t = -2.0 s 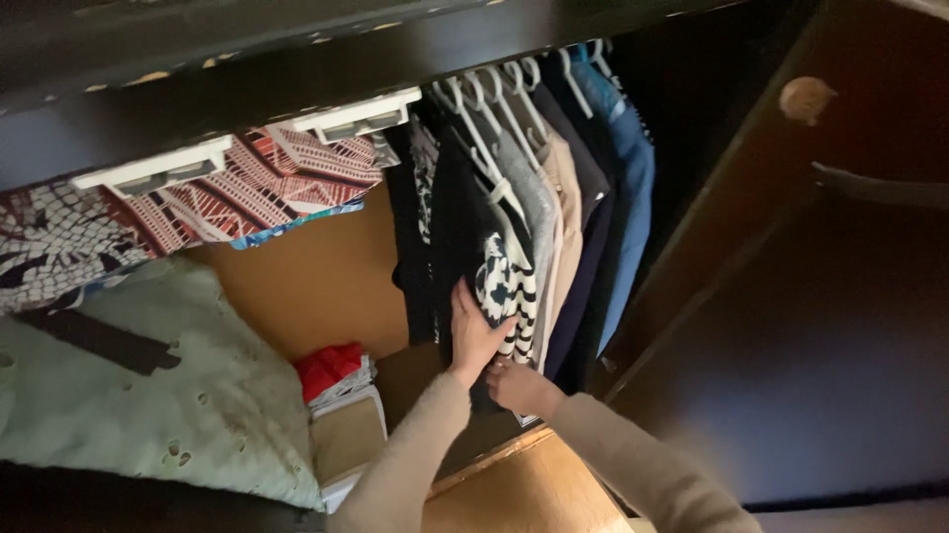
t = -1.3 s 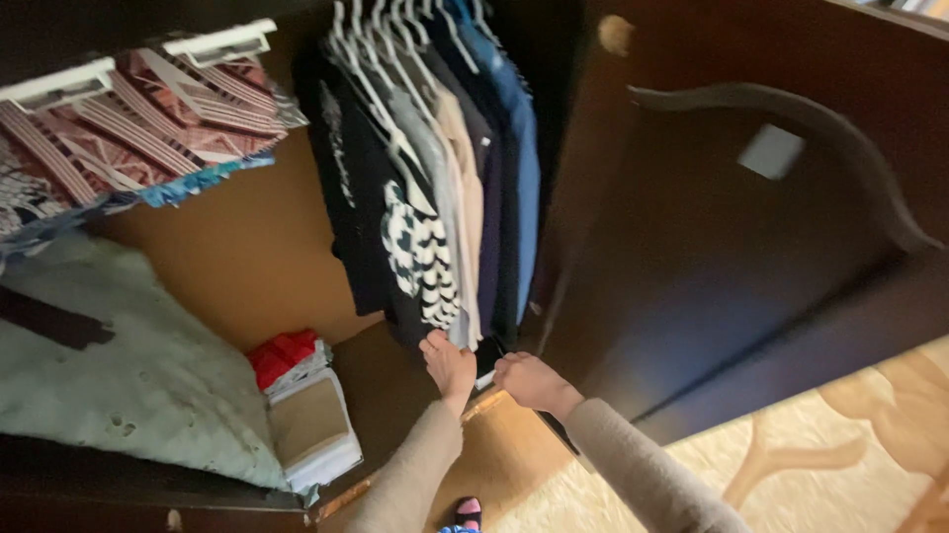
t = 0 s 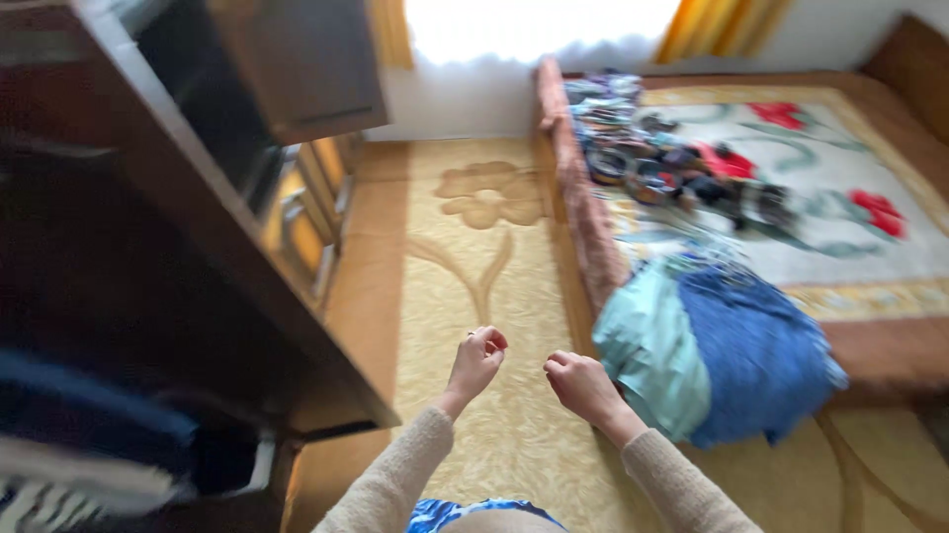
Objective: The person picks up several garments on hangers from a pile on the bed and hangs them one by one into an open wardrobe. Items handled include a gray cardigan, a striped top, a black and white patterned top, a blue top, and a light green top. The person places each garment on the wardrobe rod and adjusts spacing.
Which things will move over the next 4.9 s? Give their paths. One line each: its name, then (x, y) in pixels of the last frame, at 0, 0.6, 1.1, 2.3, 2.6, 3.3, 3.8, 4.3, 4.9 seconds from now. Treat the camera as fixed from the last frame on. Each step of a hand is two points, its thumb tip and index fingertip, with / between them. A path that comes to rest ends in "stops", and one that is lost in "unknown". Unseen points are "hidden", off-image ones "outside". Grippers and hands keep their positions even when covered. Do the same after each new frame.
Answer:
blue patterned blouse on a hanger: (753, 355) (753, 355) (753, 355) (753, 355) (753, 355) (753, 355) (753, 355) (702, 339) (719, 325)
left hand: (499, 349)/(505, 346) (622, 379)/(630, 373) (691, 361)/(698, 361) (697, 307)/(705, 307) (713, 297)/(718, 298) (734, 291)/(743, 292) (711, 297)/(716, 297) (697, 306)/(702, 306) (701, 308)/(706, 308)
right hand: (547, 376)/(552, 376) (651, 427)/(658, 430) (705, 413)/(711, 413) (719, 351)/(721, 352) (741, 329)/(743, 329) (757, 312)/(761, 315) (715, 322)/(713, 310) (697, 321)/(691, 316) (709, 302)/(708, 298)

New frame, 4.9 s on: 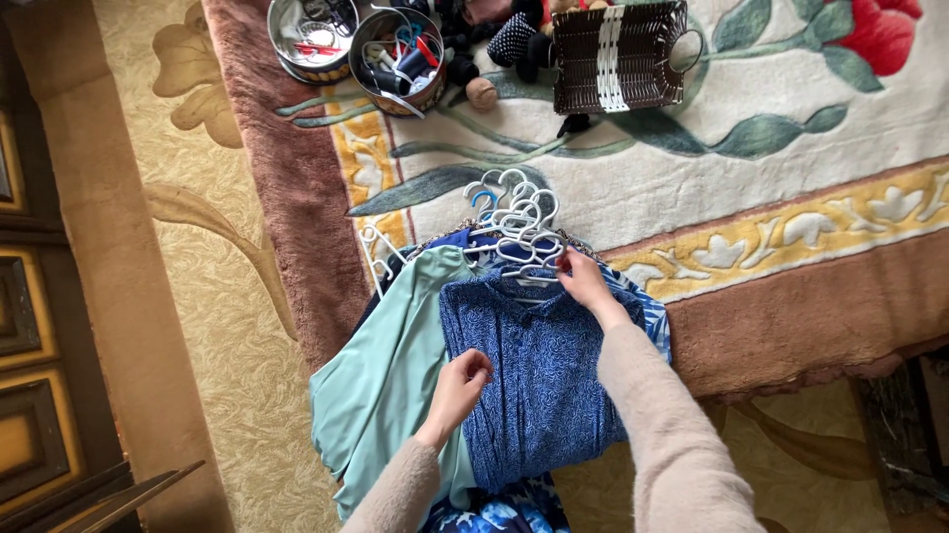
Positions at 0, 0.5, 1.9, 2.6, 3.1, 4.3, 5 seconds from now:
blue patterned blouse on a hanger: (531, 373) (559, 428) hidden hidden hidden hidden hidden
left hand: (483, 374)/(492, 371) (479, 395)/(490, 393) outside unknown
right hand: (555, 274)/(555, 265) (578, 307)/(569, 293) unknown

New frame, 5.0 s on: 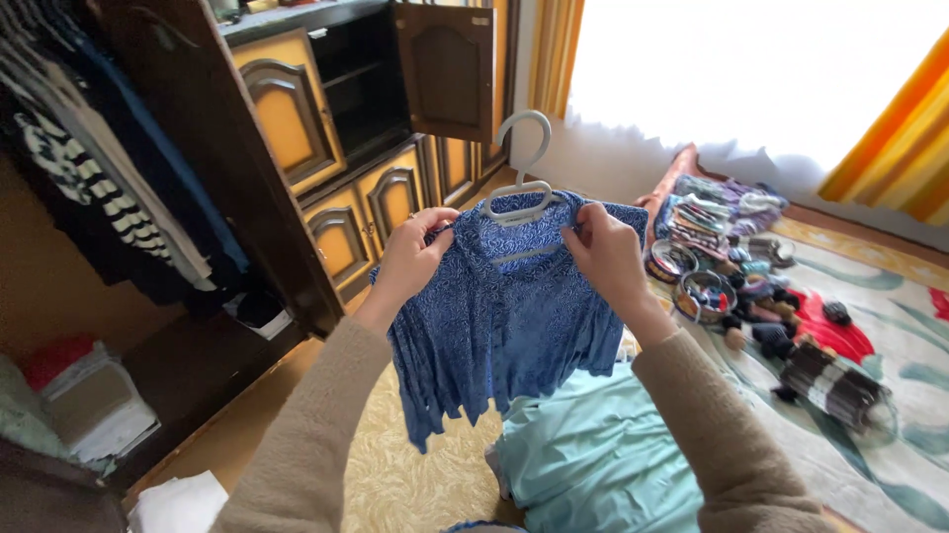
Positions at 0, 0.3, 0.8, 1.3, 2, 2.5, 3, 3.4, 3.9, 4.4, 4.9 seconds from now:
blue patterned blouse on a hanger: (501, 311) (464, 308) (370, 318) (264, 308) (202, 316) (168, 317) (149, 268) (151, 240) (116, 237) (56, 222) (11, 183)
left hand: (451, 238)/(460, 217) (405, 239)/(415, 218) (281, 218)/(295, 220) (175, 208)/(176, 207) (98, 223)/(107, 261) (21, 218)/(20, 239) (40, 180)/(43, 200) (27, 159)/(34, 177) outside/(0, 154) outside outside
right hand: (564, 232)/(579, 222) (519, 201)/(538, 172) (375, 213)/(375, 198) (252, 213)/(252, 199) (164, 232)/(161, 221) (135, 217)/(131, 205) (119, 184)/(115, 166) (152, 180)/(152, 172) (89, 171)/(91, 168) (6, 153)/(16, 157) outside

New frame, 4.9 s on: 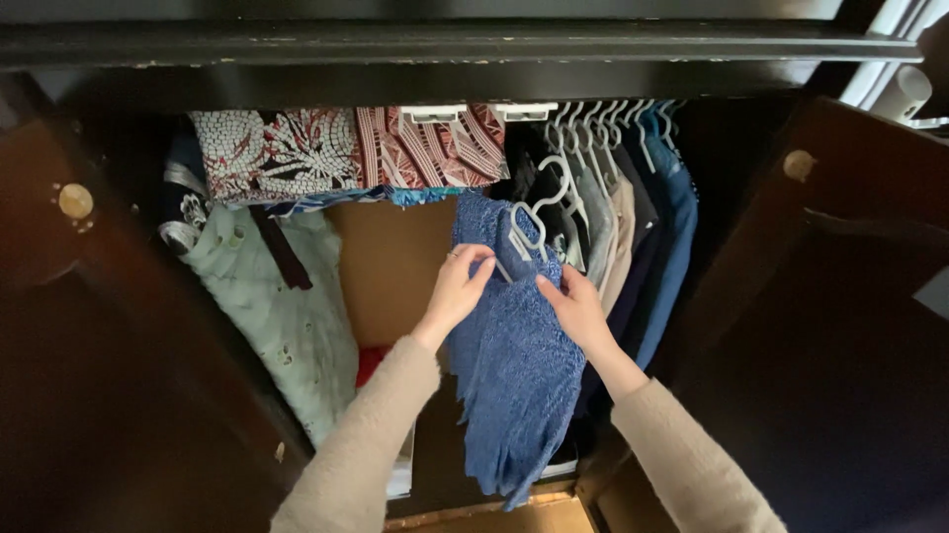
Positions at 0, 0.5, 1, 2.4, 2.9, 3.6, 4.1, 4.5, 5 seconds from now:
blue patterned blouse on a hanger: (515, 348) (522, 344) (519, 317) (512, 297) (489, 285) (489, 285) (489, 285) (489, 285) hidden
left hand: (492, 263)/(493, 257) (493, 270)/(496, 269) (490, 277)/(493, 278) (500, 295)/(505, 299) (519, 317)/(526, 320) (641, 396)/(649, 404) outside outside outside
right hand: (537, 276)/(539, 282) (532, 262)/(542, 268) (524, 210)/(533, 212) (523, 205)/(542, 191) (548, 256)/(557, 247) (655, 406)/(656, 395) outside outside outside

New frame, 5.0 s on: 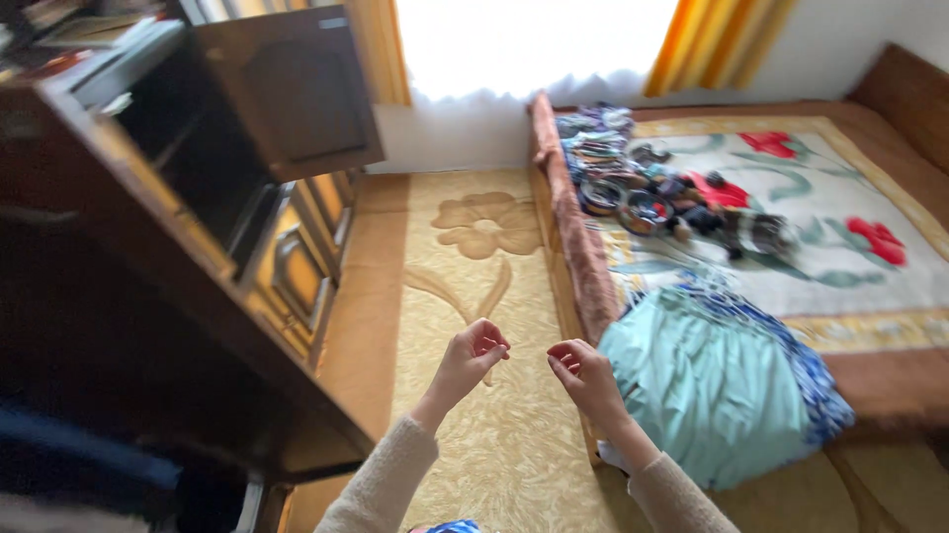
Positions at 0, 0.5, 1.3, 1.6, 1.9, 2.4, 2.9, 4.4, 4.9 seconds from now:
light green blouse on a hanger: (700, 385) (700, 385) (700, 385) (700, 385) (700, 385) (700, 385) (700, 385) (624, 412) (640, 394)
left hand: (505, 350)/(504, 343) (606, 357)/(603, 350) (698, 329)/(695, 327) (713, 323)/(711, 322) (719, 316)/(715, 317) (726, 306)/(725, 305) (743, 315)/(744, 325) (690, 330)/(693, 338) (684, 332)/(687, 341)
right hand: (547, 359)/(549, 354) (647, 393)/(646, 390) (742, 385)/(738, 387) (763, 374)/(760, 376) (770, 370)/(765, 372) (779, 337)/(774, 339) (772, 347)/(767, 349) (686, 353)/(686, 343) (696, 339)/(698, 341)

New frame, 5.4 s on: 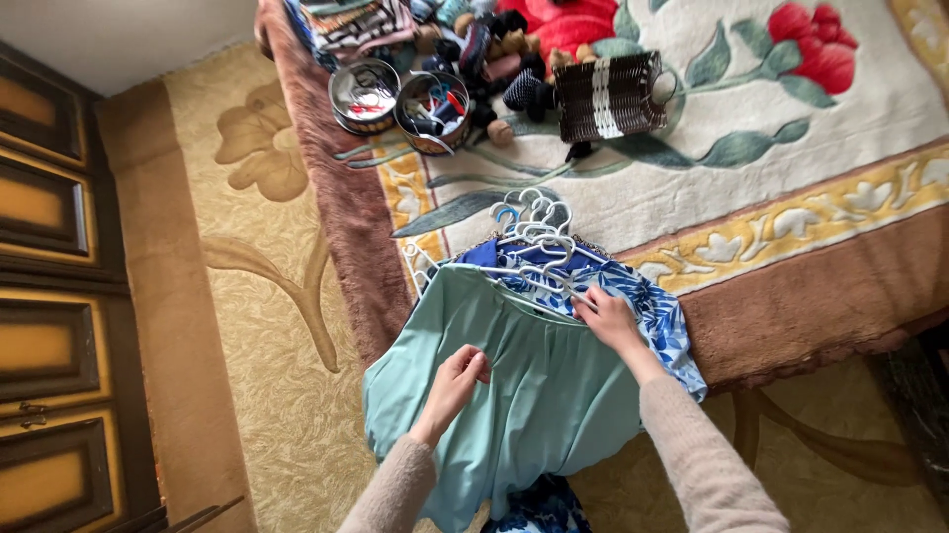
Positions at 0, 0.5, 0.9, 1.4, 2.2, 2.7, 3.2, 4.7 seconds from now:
light green blouse on a hanger: (504, 392) (510, 493) outside outside outside outside outside outside
left hand: (481, 354)/(490, 364) (416, 415)/(420, 401) (311, 473)/(282, 431) outside unknown
right hand: (573, 303)/(585, 310) (591, 394)/(598, 408) outside outside unknown

